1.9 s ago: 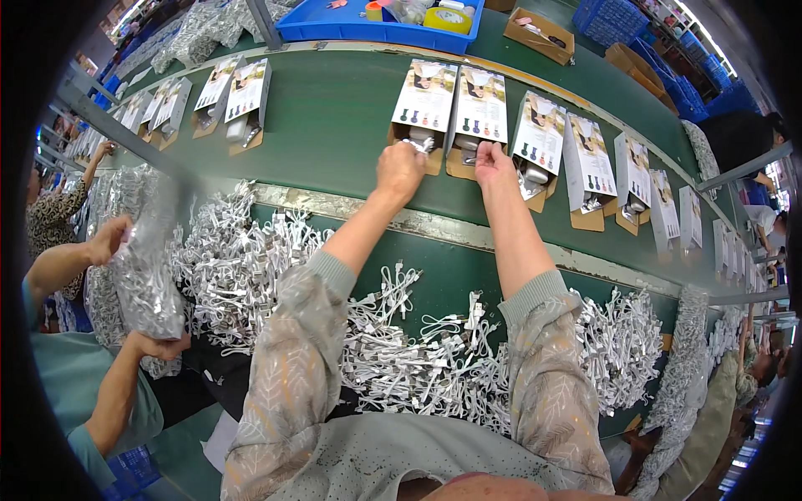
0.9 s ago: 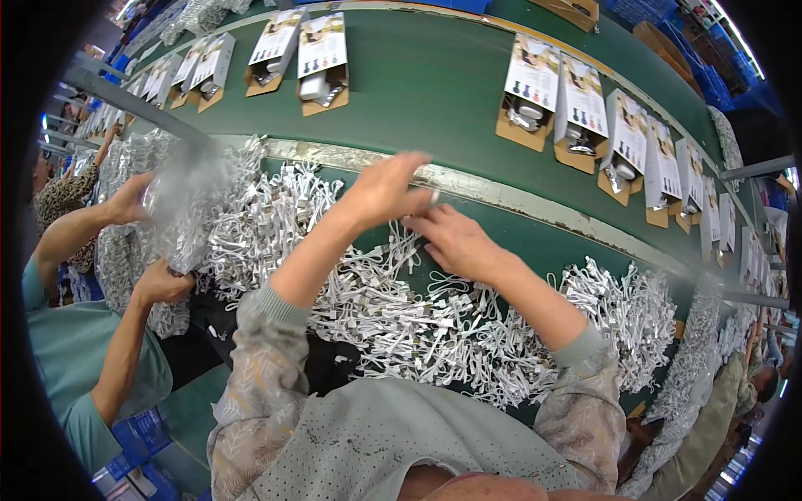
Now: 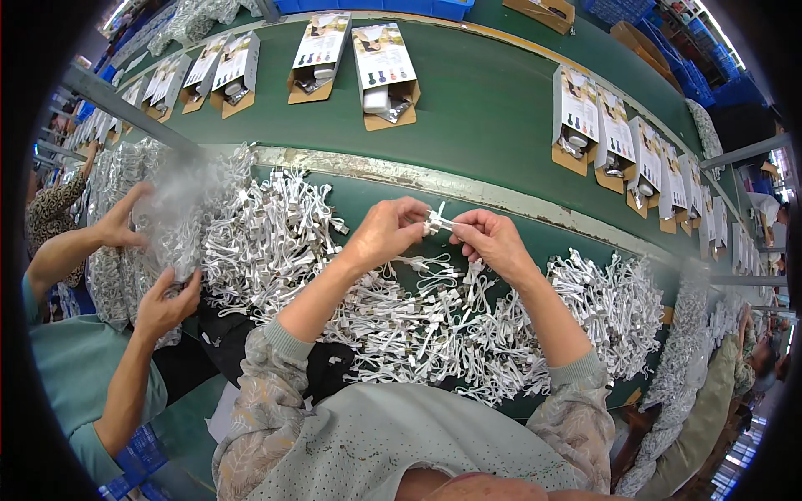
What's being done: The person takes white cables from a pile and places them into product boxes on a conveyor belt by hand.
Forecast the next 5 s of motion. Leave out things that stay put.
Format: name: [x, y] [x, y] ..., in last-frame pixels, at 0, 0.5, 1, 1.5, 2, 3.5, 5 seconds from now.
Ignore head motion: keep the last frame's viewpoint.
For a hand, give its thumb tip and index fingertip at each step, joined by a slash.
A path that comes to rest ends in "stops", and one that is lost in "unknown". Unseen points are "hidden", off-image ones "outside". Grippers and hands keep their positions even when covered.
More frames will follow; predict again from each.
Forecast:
white cable: [446, 223] [459, 218] [493, 133] [535, 138] hidden hidden hidden
white cable: [426, 225] [437, 226] [404, 143] [431, 99] [493, 109] [493, 109] hidden
left hand: [421, 227]/[424, 212] [439, 229]/[441, 226] [405, 157]/[404, 164] [432, 113]/[431, 119] [470, 125]/[474, 114] [422, 118]/[414, 122] [407, 150]/[408, 144]
right hand: [456, 227]/[454, 228] [473, 215]/[467, 220] [502, 135]/[497, 139] [539, 131]/[535, 138] [496, 209]/[497, 205] [534, 135]/[534, 141] [503, 158]/[503, 162]

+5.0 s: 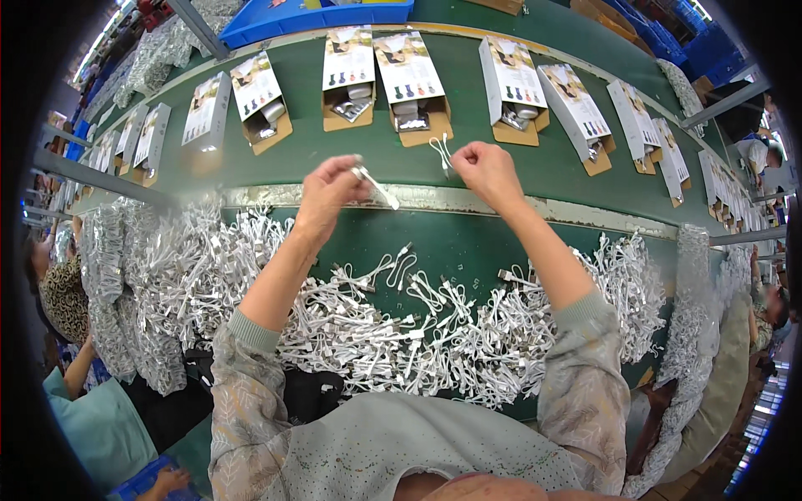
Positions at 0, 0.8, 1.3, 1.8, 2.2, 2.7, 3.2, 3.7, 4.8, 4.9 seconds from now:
white cable: [377, 187] [420, 102] hidden hidden hidden hidden hidden hidden hidden hidden
white cable: [401, 267] [401, 267] [413, 197] [422, 112] hidden hidden hidden hidden hidden hidden
white cable: hidden hidden [387, 292] [379, 283] [366, 271] [324, 172] [329, 133] [359, 142] hidden hidden
white cable: hidden hidden hidden hidden [391, 288] [429, 147] [468, 132] hidden hidden hidden
left hand: [357, 172]/[359, 164] [400, 153]/[406, 139] [371, 288]/[366, 286] [373, 265]/[373, 246] [356, 272]/[367, 257] [320, 191]/[313, 198] [331, 146]/[323, 147] [293, 252]/[290, 210] [303, 254]/[304, 250] [302, 253]/[303, 247]
right hand: [460, 159]/[462, 162] [435, 199]/[430, 191] [435, 206]/[441, 207] [427, 109]/[434, 113] [400, 295]/[402, 283] [442, 151]/[450, 154] [467, 123]/[465, 126] [444, 179]/[455, 176] [362, 165]/[359, 160] [357, 156]/[355, 151]

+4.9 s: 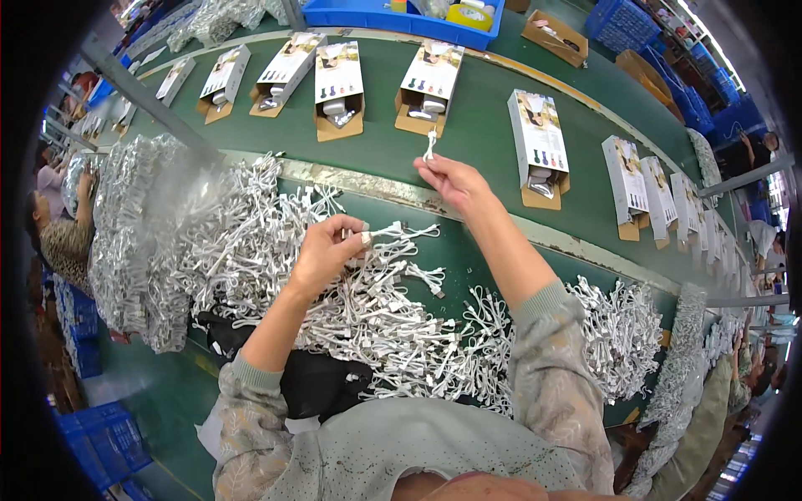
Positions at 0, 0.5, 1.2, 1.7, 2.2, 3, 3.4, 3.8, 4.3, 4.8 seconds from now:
white cable: [382, 232] [389, 215] [458, 135] hidden hidden hidden hidden hidden hidden hidden
white cable: hidden hidden [359, 223] [377, 128] hidden hidden hidden hidden hidden hidden
white cable: [422, 232] [422, 232] [422, 232] [420, 251] [456, 215] [405, 132] [432, 136] [432, 136] [432, 136] hidden
white cable: hidden hidden hidden hidden hidden [386, 229] [378, 208] [375, 187] [347, 109] hidden
white cable: hidden hidden hidden hidden hidden hidden [388, 193] [434, 205] [434, 213] [434, 214]
left hand: [365, 240]/[365, 235] [369, 221]/[373, 217] [355, 219]/[357, 211] [376, 140]/[373, 139] [417, 200]/[424, 189] [375, 237]/[369, 239] [381, 211]/[377, 209] [377, 175]/[369, 183] [343, 112]/[339, 110] [363, 173]/[355, 145]
right hand: [429, 163]/[424, 158] [419, 172]/[420, 179] [458, 134]/[451, 144] [429, 257]/[432, 249] [464, 226]/[460, 225] [403, 146]/[402, 145] [400, 182]/[399, 192] [434, 196]/[434, 205] [430, 211]/[436, 213] [433, 209]/[438, 210]

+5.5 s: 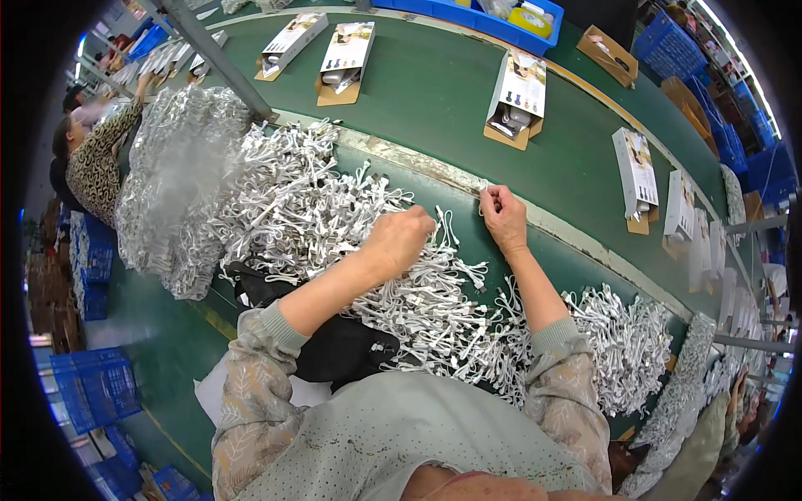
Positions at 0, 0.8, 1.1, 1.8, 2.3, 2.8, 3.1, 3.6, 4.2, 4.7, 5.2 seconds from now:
white cable: [484, 195] [485, 203] [485, 192] [484, 129] hidden hidden hidden hidden hidden hidden hidden
white cable: [437, 225] [405, 137] [414, 138] [406, 118] [421, 88] hidden hidden hidden hidden hidden hidden
white cable: hidden hidden hidden hidden hidden [454, 264] [467, 243] [474, 248] [478, 160] [430, 111] hidden
white cable: hidden hidden hidden hidden hidden hidden [438, 248] [433, 202] [402, 158] [377, 156] [385, 166]
left hand: [416, 233]/[421, 232] [405, 156]/[400, 153] [405, 156]/[399, 138] [392, 132]/[387, 135] [424, 97]/[419, 97] [425, 231]/[418, 209] [433, 247]/[431, 242] [424, 196]/[421, 197] [388, 162]/[384, 161] [376, 156]/[375, 160] [378, 164]/[377, 160]
right hand: [484, 194]/[487, 197] [484, 198]/[488, 201] [485, 190]/[486, 191] [480, 141]/[486, 129] [438, 247]/[431, 240] [457, 269]/[461, 261] [476, 251]/[480, 243] [480, 246]/[476, 242] [475, 173]/[467, 167] [423, 117]/[421, 116] [424, 221]/[418, 194]

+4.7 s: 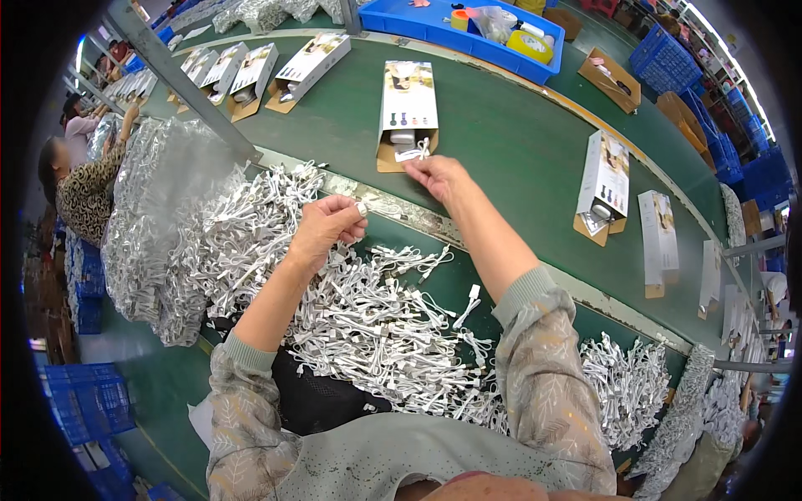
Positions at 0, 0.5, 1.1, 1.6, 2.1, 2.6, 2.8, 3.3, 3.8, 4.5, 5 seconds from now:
white cable: [361, 209] [369, 221] [384, 212] [382, 114] hidden hidden hidden hidden hidden hidden hidden
white cable: hidden [397, 264] [470, 242] [452, 253] [467, 233] [447, 178] [444, 155] hidden hidden hidden hidden
white cable: hidden hidden hidden hidden hidden [400, 227] [371, 150] [362, 128] hidden hidden hidden
white cable: hidden hidden hidden hidden hidden hidden hidden hidden [434, 289] [464, 264] [455, 188]
white cable: hidden hidden hidden hidden hidden hidden hidden hidden hidden [413, 264] [382, 218]
left hand: [359, 210]/[359, 213] [362, 219]/[361, 214] [374, 225]/[368, 221] [374, 121]/[373, 123] [416, 281]/[416, 272] [394, 217]/[395, 213] [358, 162]/[357, 160] [360, 128]/[359, 129] [421, 281]/[428, 259] [405, 266]/[409, 260] [379, 219]/[378, 216]
right hand: [411, 157]/[410, 155] [413, 278]/[406, 249] [469, 252]/[467, 247] [457, 261]/[459, 252] [471, 242]/[471, 233] [458, 192]/[450, 184] [451, 166]/[447, 163] [483, 147]/[475, 152] [432, 301]/[435, 288] [469, 279]/[463, 284] [462, 203]/[453, 203]

